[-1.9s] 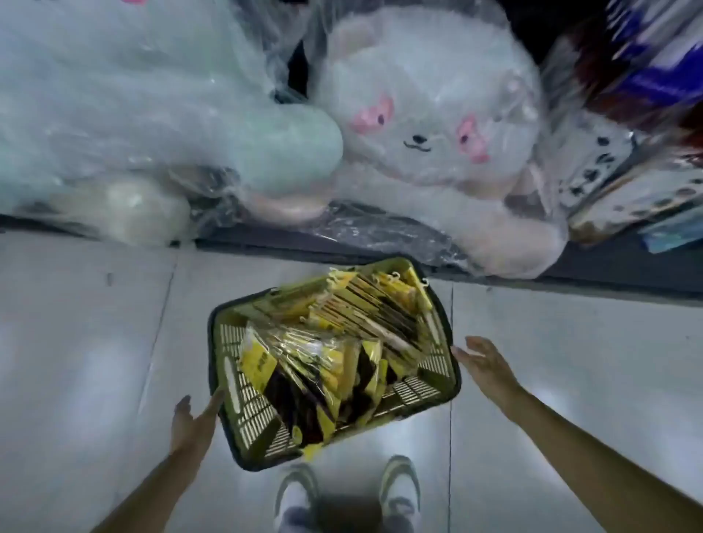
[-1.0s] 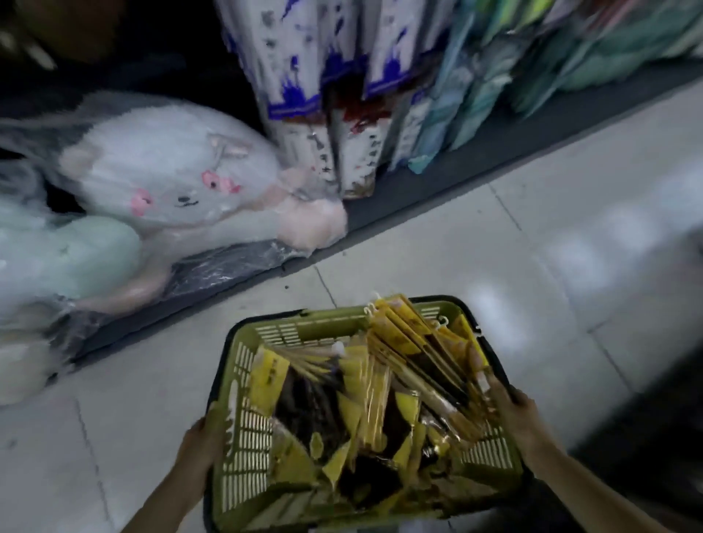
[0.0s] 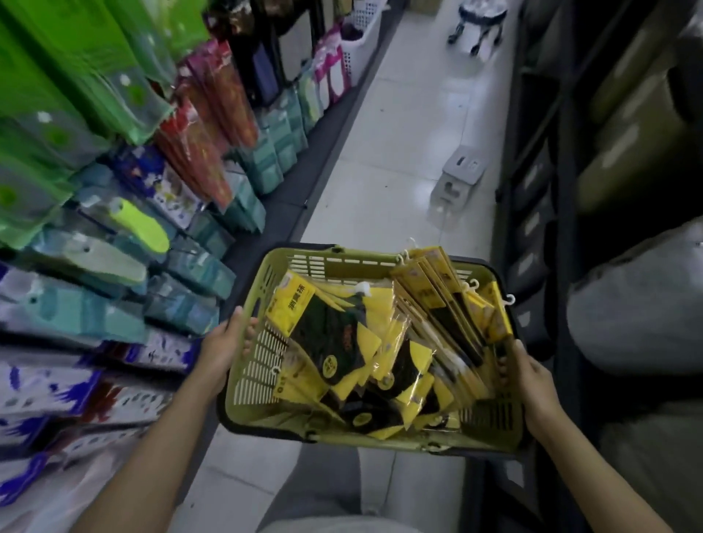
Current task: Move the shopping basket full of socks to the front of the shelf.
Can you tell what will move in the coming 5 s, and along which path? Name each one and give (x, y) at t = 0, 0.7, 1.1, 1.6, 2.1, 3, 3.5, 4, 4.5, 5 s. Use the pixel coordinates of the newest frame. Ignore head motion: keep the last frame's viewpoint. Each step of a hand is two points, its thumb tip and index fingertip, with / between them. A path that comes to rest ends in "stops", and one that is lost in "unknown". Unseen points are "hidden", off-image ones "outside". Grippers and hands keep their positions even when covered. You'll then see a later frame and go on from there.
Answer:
green shopping basket: (371, 349) (413, 86) (428, 8) outside outside outside outside outside outside (424, 1)
yellow pack of black socks: (319, 333) (376, 74) (396, 0) outside outside outside outside outside outside (420, 4)
left hand: (241, 309)/(260, 323) (325, 69)/(334, 84) outside/(360, 12) outside outside outside outside outside outside (415, 7)/(419, 11)
right hand: (514, 343)/(496, 359) (504, 93)/(491, 107) (504, 11)/(493, 25) outside outside outside outside outside outside outside

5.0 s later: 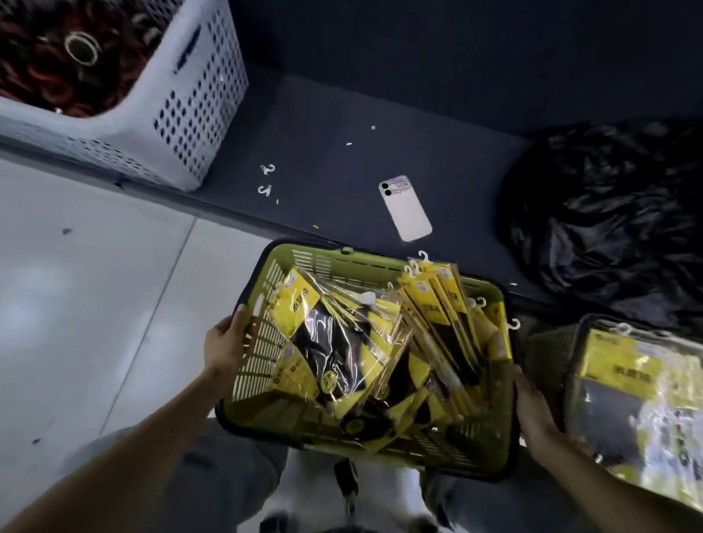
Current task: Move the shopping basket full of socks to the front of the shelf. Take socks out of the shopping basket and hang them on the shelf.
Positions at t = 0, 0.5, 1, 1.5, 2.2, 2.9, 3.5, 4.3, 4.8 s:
green shopping basket: (370, 360) (370, 344) (377, 346) (377, 346) (377, 346) hidden hidden hidden hidden
yellow pack of black socks: (324, 341) (317, 345) (315, 368) (331, 335) (273, 320) outside outside hidden hidden
yellow pack of black socks with blue lettering: hidden hidden hidden hidden (220, 210) hidden outside outside outside
left hand: (247, 306)/(261, 326) (253, 283)/(254, 294) (304, 338)/(288, 333) (338, 318)/(340, 339) (290, 304)/(272, 266) outside outside outside outside
right hand: (514, 364)/(495, 374) (503, 358)/(487, 365) (348, 333)/(376, 288) (347, 340)/(367, 302) (312, 276)/(326, 289) outside outside outside outside

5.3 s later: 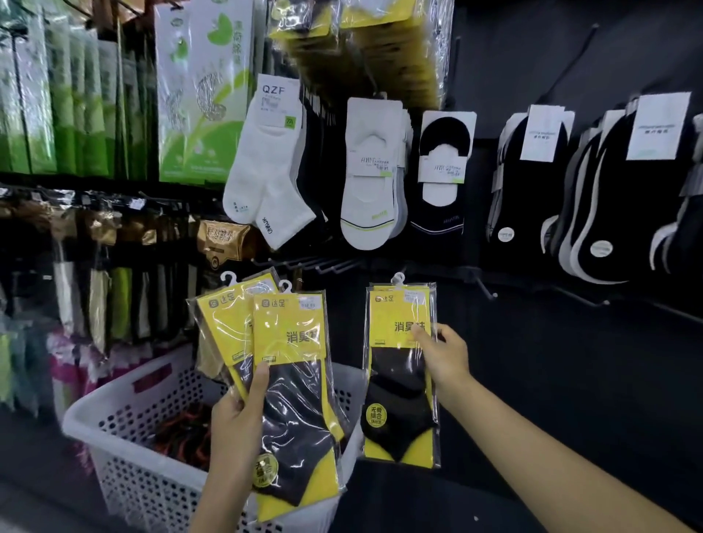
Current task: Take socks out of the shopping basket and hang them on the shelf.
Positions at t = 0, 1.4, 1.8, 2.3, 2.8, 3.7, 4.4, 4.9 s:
yellow pack of black socks: (401, 374) (363, 345) hidden hidden hidden hidden hidden hidden
yellow pack of black socks: (294, 401) (415, 373) (399, 369) (398, 341) hidden hidden hidden hidden
yellow pack of black socks with blue lettering: (227, 335) (288, 384) (287, 381) (335, 390) (402, 384) (390, 346) stops
left hand: (264, 366)/(242, 410) (275, 366)/(255, 411) (271, 365)/(253, 411) (319, 364)/(300, 408) (372, 378)/(371, 353) outside/(419, 507) outside outside
right hand: (412, 324)/(414, 330) (432, 325)/(429, 326) (411, 330)/(413, 338) (393, 361)/(382, 366) (421, 365)/(416, 361) outside outside outside

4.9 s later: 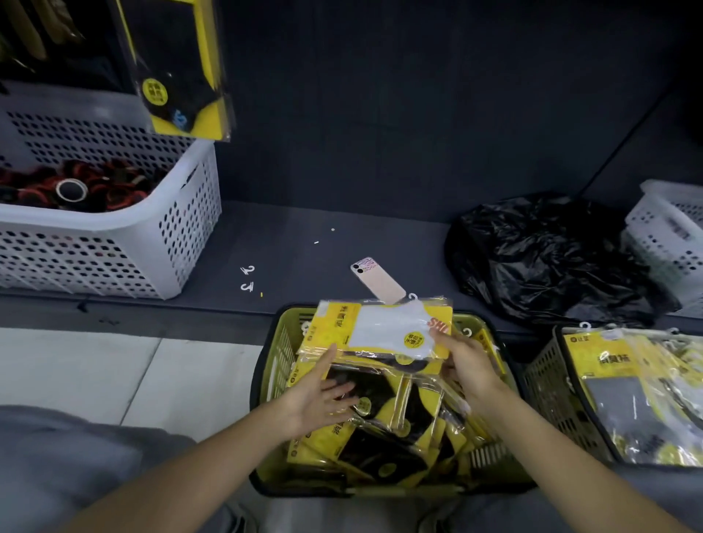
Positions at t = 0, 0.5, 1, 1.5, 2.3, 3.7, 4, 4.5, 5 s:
yellow pack of white socks: (379, 332) (316, 216) (213, 137) (165, 59) (192, 25) (121, 33) hidden hidden hidden
yellow pack of black socks with red lettering: hidden (261, 233) (155, 160) (73, 104) (66, 114) (185, 42) (186, 19) (186, 19) hidden
yellow pack of gray socks: hidden hidden hidden hidden hidden (95, 135) (103, 136) (171, 106) (189, 62)
left hand: (337, 347)/(343, 376) (305, 237)/(308, 228) (186, 130)/(180, 120) outside/(25, 73) outside/(12, 69) outside/(54, 105) (7, 55)/(64, 109) (71, 43)/(124, 65) (69, 44)/(107, 38)
right hand: (425, 330)/(422, 334) (381, 280)/(387, 266) (231, 125)/(236, 127) (196, 37)/(185, 41) (206, 25)/(223, 39) outside (226, 52)/(239, 55) (164, 58)/(159, 66) (181, 11)/(181, 17)

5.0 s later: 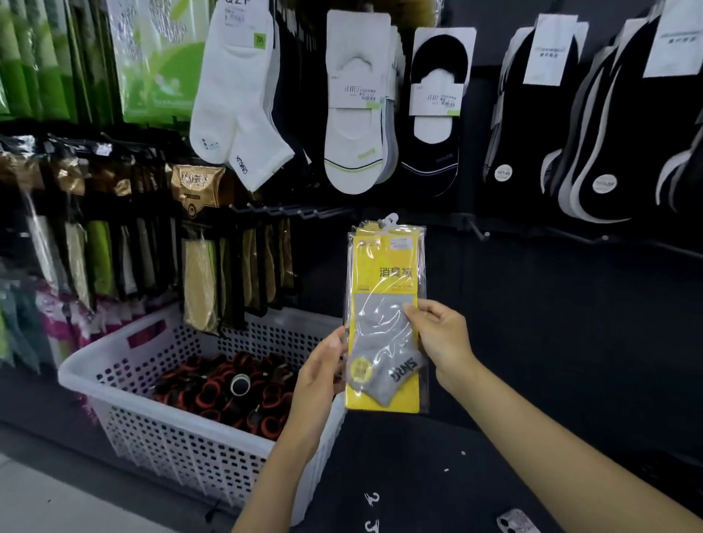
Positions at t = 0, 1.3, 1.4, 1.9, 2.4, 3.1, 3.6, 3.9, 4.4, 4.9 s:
yellow pack of gray socks: (386, 321) (375, 294) (375, 294) (375, 294) (375, 294) (375, 294) (375, 294) (375, 294) (375, 294) hidden
yellow pack of black socks: hidden hidden hidden outside outside outside (416, 412) (312, 329) (231, 306) (250, 316)
yellow pack of black socks: hidden hidden hidden hidden hidden outside outside (395, 423) (271, 357) (287, 370)
yellow pack of black socks: hidden hidden hidden hidden hidden outside (535, 393) (435, 392) (394, 320) (384, 290)
left hand: (338, 340)/(354, 327) outside outside outside outside outside (465, 422)/(458, 394) (346, 352)/(350, 339) (261, 326)/(265, 343) (284, 333)/(291, 331)
right hand: (403, 304)/(400, 306) outside outside outside outside outside (513, 407)/(495, 401) (439, 340)/(416, 340) (413, 263)/(400, 270) (413, 290)/(420, 295)

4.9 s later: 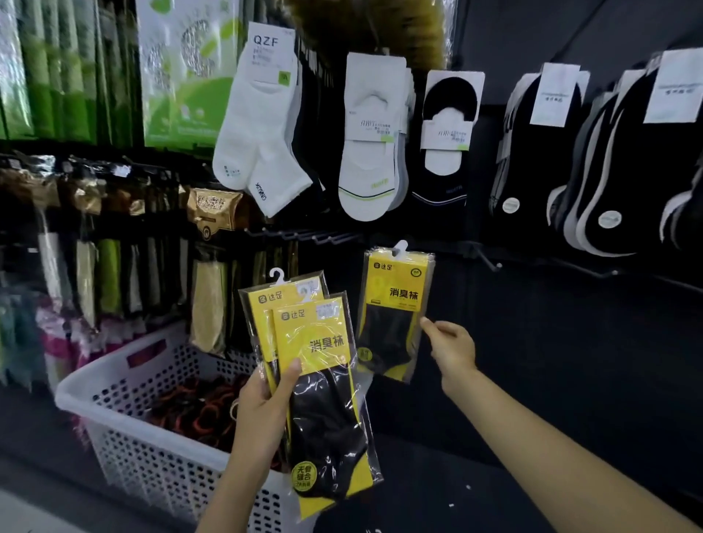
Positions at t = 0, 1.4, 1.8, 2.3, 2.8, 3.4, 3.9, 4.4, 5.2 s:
yellow pack of black socks: (261, 341) (295, 380) (343, 388) (419, 354) (394, 339) (397, 351) stops
yellow pack of black socks: (326, 404) (397, 341) (397, 327) (397, 327) hidden hidden hidden hidden hidden
bunch of yellow sock packs: hidden hidden hidden hidden hidden outside outside outside (466, 453)
left hand: (297, 359)/(303, 357) (272, 350)/(261, 390) (325, 353)/(325, 387) (371, 370)/(376, 346) (361, 384)/(362, 368) outside outside outside (462, 462)/(450, 435)
right hand: (423, 317)/(429, 322) (414, 315)/(415, 323) (402, 357)/(392, 362) (436, 340)/(431, 348) (411, 352)/(407, 359) outside outside outside (519, 486)/(514, 458)

